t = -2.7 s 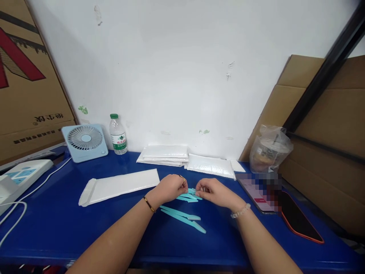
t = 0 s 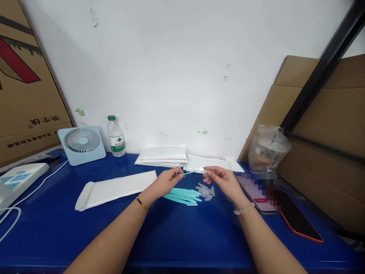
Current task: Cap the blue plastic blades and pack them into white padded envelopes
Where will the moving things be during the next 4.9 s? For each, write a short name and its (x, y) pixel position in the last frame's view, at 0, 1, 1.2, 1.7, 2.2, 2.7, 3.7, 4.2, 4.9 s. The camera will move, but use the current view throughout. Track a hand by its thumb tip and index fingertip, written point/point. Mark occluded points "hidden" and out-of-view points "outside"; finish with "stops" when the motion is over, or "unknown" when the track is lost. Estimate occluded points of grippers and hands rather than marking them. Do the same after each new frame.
blue plastic blade: (186, 174) (186, 174) (187, 175) (187, 174) (187, 175) (184, 180) (187, 183) (187, 183) hidden
clear plastic cap: (202, 170) (203, 173) (201, 173) (205, 171) (201, 173) (196, 178) hidden hidden hidden
clear plastic cap: hidden hidden hidden hidden hidden hidden (211, 176) (199, 173) (196, 178)
left hand: (183, 175)/(182, 179) (183, 174)/(182, 179) (183, 174)/(182, 180) (183, 174)/(182, 179) (184, 174)/(182, 181) (186, 183)/(184, 177) (187, 183)/(184, 186) (187, 181)/(184, 184) (183, 185)/(183, 181)
right hand: (208, 172)/(204, 170) (208, 173)/(206, 170) (207, 174)/(204, 171) (209, 170)/(207, 173) (205, 173)/(203, 174) (197, 176)/(198, 179) (212, 175)/(210, 173) (202, 175)/(201, 174) (199, 176)/(200, 177)

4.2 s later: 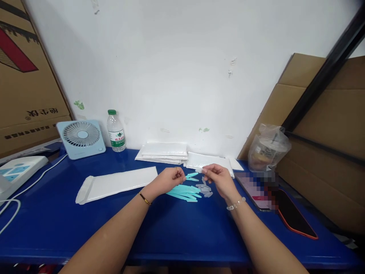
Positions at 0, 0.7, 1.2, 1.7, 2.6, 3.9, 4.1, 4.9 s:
blue plastic blade: hidden hidden (185, 188) (186, 182) (187, 178) (188, 172) (188, 172) hidden
left hand: (188, 178)/(185, 181) (184, 182)/(184, 178) (186, 191)/(183, 188) (181, 191)/(181, 192) (185, 178)/(184, 178) (182, 179)/(182, 184) (183, 179)/(183, 184) (179, 184)/(178, 185)
right hand: (203, 172)/(202, 171) (199, 173)/(200, 174) (203, 178)/(207, 180) (204, 184)/(203, 183) (205, 174)/(203, 174) (202, 183)/(203, 183) (199, 183)/(200, 184) (204, 179)/(204, 178)

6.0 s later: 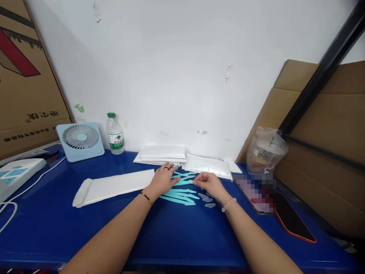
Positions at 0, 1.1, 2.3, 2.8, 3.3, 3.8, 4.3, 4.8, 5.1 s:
blue plastic blade: hidden (183, 190) (185, 180) (184, 181) hidden hidden hidden hidden hidden
blue plastic blade: hidden hidden (182, 195) (182, 195) (183, 196) (185, 186) (188, 187) hidden hidden
blue plastic blade: hidden hidden hidden hidden hidden (180, 199) (180, 199) (186, 193) (186, 193)
left hand: (181, 178)/(179, 171) (180, 192)/(179, 191) (181, 180)/(179, 181) (182, 181)/(180, 182) (183, 195)/(181, 195) (182, 187)/(180, 187) (182, 194)/(180, 191) (181, 192)/(179, 193) (184, 192)/(181, 193)
right hand: (193, 182)/(195, 182) (214, 198)/(214, 195) (201, 175)/(201, 177) (197, 179)/(197, 182) (202, 194)/(203, 193) (202, 190)/(201, 190) (201, 189)/(201, 188) (203, 196)/(205, 196) (198, 197)/(200, 196)

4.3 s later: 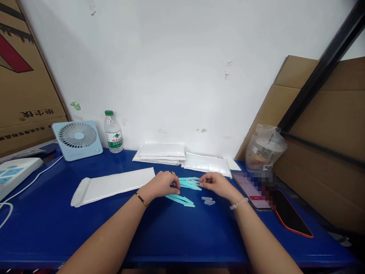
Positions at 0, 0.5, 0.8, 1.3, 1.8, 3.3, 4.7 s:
white padded envelope: (113, 186) (113, 186) (113, 186) (113, 186) (113, 186) (113, 186) (147, 168)
bunch of blue plastic blades: hidden hidden hidden (190, 185) (190, 185) (196, 179) (205, 179)
blue plastic blade: (180, 197) (186, 191) (186, 190) (188, 193) hidden hidden hidden
blue plastic blade: (180, 201) (180, 201) (180, 201) (182, 202) (187, 197) hidden hidden
clear plastic cap: (209, 202) (209, 202) (209, 202) (209, 206) (200, 199) hidden hidden
left hand: (181, 192)/(179, 189) (181, 190)/(178, 191) (183, 190)/(180, 191) (181, 208)/(181, 201) (181, 197)/(180, 200) (193, 187)/(190, 186) (144, 146)/(140, 145)
right hand: (201, 186)/(200, 186) (203, 194)/(204, 194) (198, 195)/(199, 194) (214, 213)/(211, 205) (202, 203)/(203, 201) (194, 184)/(191, 174) (194, 169)/(192, 166)

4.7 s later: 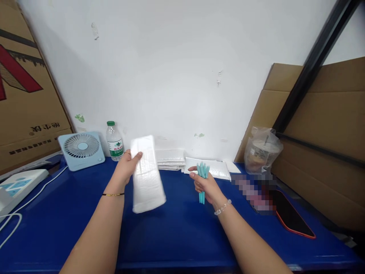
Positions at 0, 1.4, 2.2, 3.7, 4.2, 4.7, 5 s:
white padded envelope: (147, 174) (151, 178) (126, 181) (147, 147) (171, 155) stops
white padded envelope: (211, 167) (211, 167) (211, 167) (211, 167) (198, 169) (175, 196) (179, 189)
bunch of blue plastic blades: (202, 183) hidden (173, 170) hidden hidden hidden hidden
left hand: (144, 154)/(140, 153) (164, 164)/(176, 165) (171, 164)/(174, 160) (150, 158)/(151, 159) (174, 172)/(172, 171) (171, 172)/(159, 162) (175, 162)/(162, 149)

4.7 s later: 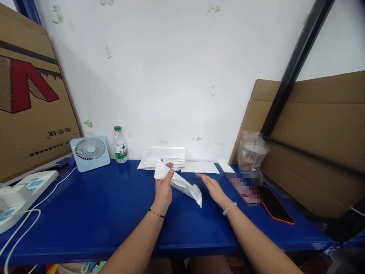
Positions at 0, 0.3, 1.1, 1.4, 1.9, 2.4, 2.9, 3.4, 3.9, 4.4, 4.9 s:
white padded envelope: (179, 183) (181, 178) (157, 152) (141, 172) (132, 186) stops
left hand: (173, 169)/(163, 161) (177, 160)/(167, 150) (165, 143)/(154, 123) (165, 172)/(165, 156) (180, 186)/(178, 184) (182, 183)/(181, 180) (189, 183)/(187, 184) (182, 183)/(178, 179) (187, 184)/(184, 183) (184, 183)/(183, 176) (188, 182)/(187, 184)
right hand: (201, 180)/(195, 176) (198, 184)/(192, 180) (195, 188)/(190, 182) (200, 183)/(196, 178) (195, 182)/(194, 181) (201, 181)/(201, 180) (197, 181)/(198, 181) (200, 181)/(201, 181) (192, 183)/(194, 185) (201, 181)/(201, 180) (197, 184)/(198, 184)

